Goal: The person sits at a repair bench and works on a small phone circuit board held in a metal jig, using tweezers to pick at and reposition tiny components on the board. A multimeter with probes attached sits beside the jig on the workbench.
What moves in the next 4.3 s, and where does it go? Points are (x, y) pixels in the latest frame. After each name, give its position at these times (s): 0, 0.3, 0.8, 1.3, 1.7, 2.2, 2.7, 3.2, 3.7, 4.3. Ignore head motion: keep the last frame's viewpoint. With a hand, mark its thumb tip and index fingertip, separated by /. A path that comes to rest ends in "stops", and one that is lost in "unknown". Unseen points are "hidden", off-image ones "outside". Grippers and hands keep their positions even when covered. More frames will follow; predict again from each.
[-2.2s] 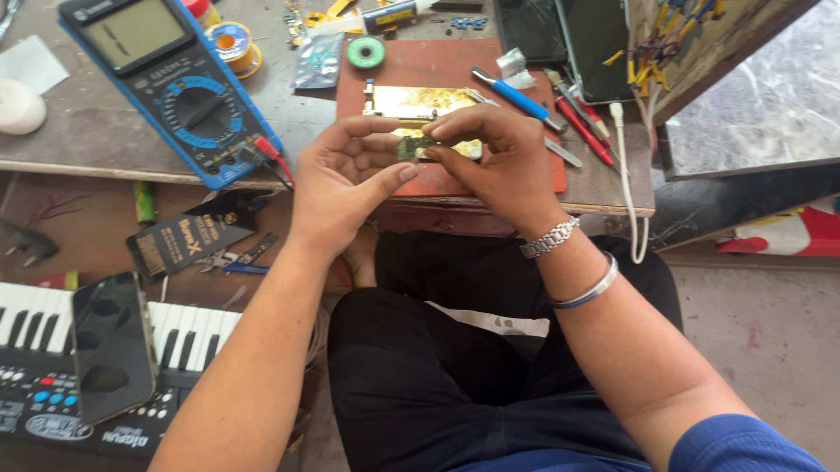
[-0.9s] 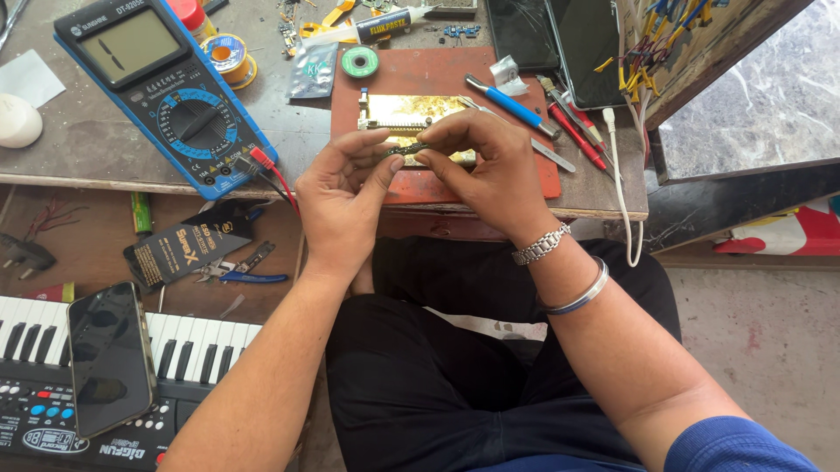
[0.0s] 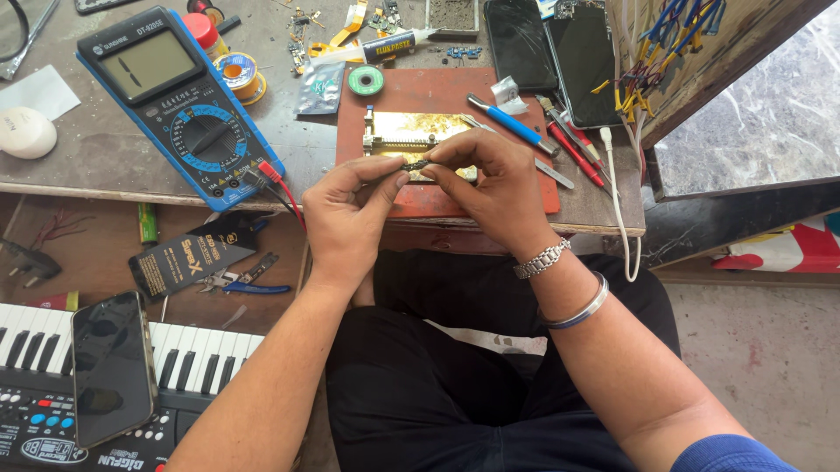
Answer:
left hand: (401, 178)/(398, 160) (403, 178)/(399, 161) (405, 178)/(390, 156) (402, 181)/(380, 162) (400, 182)/(386, 171) (409, 186)/(402, 175) (408, 184)/(400, 180) (400, 183)/(398, 176) (399, 181)/(399, 172) (407, 179)/(401, 160)
right hand: (431, 170)/(438, 156) (432, 170)/(437, 157) (432, 174)/(447, 172) (423, 176)/(427, 163) (424, 178)/(424, 163) (429, 174)/(423, 165) (424, 165)/(420, 159) (426, 165)/(424, 159) (427, 171)/(416, 151) (435, 171)/(422, 155)

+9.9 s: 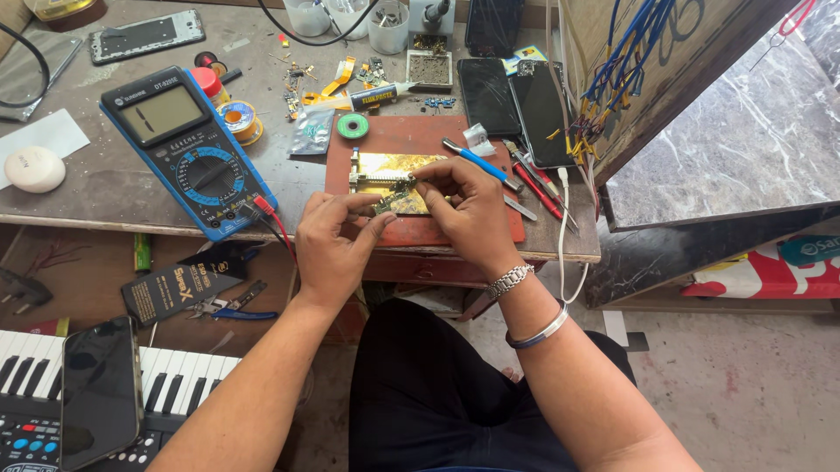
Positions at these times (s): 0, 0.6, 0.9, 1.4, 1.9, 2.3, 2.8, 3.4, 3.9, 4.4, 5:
right hand: (422, 187)/(418, 176) (421, 188)/(421, 178) (419, 190)/(421, 181) (416, 194)/(421, 188) (415, 193)/(419, 190) (412, 191)/(420, 189) (415, 192)/(408, 180) (408, 197)/(411, 188) stops

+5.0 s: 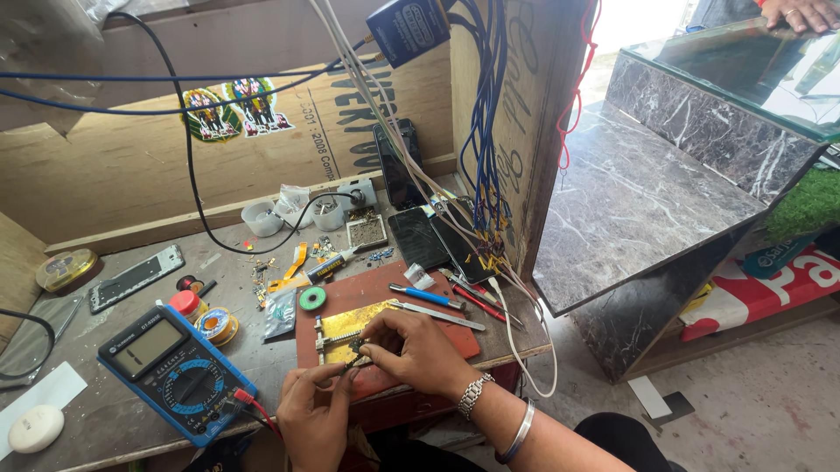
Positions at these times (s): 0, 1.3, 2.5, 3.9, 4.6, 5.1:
left hand: (351, 374)/(338, 363) (360, 362)/(343, 346) (353, 382)/(341, 370) stops

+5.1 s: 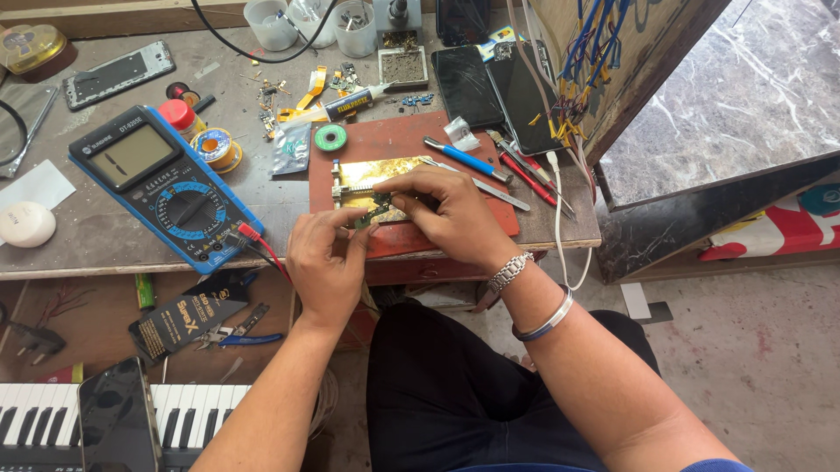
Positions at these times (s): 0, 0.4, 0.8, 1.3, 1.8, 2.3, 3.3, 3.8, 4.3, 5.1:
right hand: (396, 202)/(381, 186) (394, 203)/(377, 190) (399, 200)/(380, 190) (422, 195)/(390, 190) (403, 195)/(389, 183) (399, 203)/(386, 191) stops

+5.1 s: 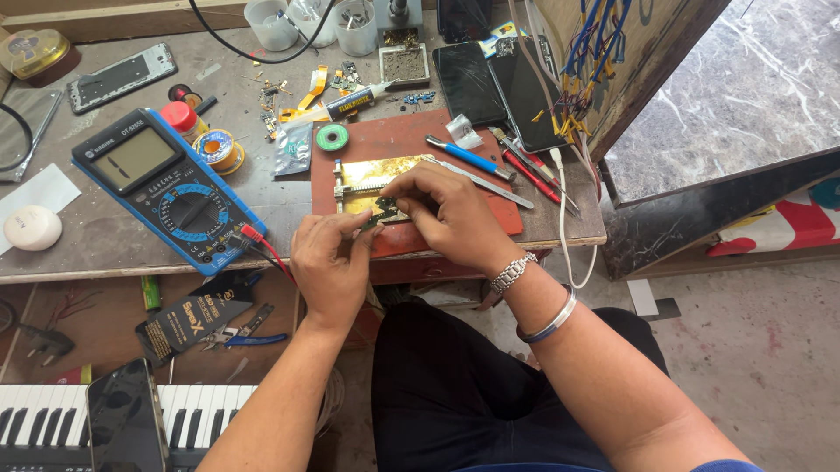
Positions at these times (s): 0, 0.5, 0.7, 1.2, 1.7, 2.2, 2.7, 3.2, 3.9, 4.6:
small green circuit board: (387, 205) (402, 194) (395, 184) (387, 198) (393, 207) (393, 207) (389, 208) (403, 168) (420, 152) (381, 155)
left hand: (377, 227)/(366, 214) (377, 227)/(368, 213) (375, 227)/(367, 216) (383, 228)/(369, 204) (380, 226)/(369, 214) (367, 220)/(359, 216) (370, 223)/(364, 221) (379, 224)/(373, 222) stops
right hand: (404, 202)/(390, 193) (419, 189)/(405, 183) (410, 189)/(400, 170) (401, 192)/(397, 177) (412, 187)/(403, 177) (422, 188)/(403, 183) (402, 212)/(394, 202) (420, 175)/(422, 167) (437, 160)/(444, 158) (412, 148)/(414, 138)

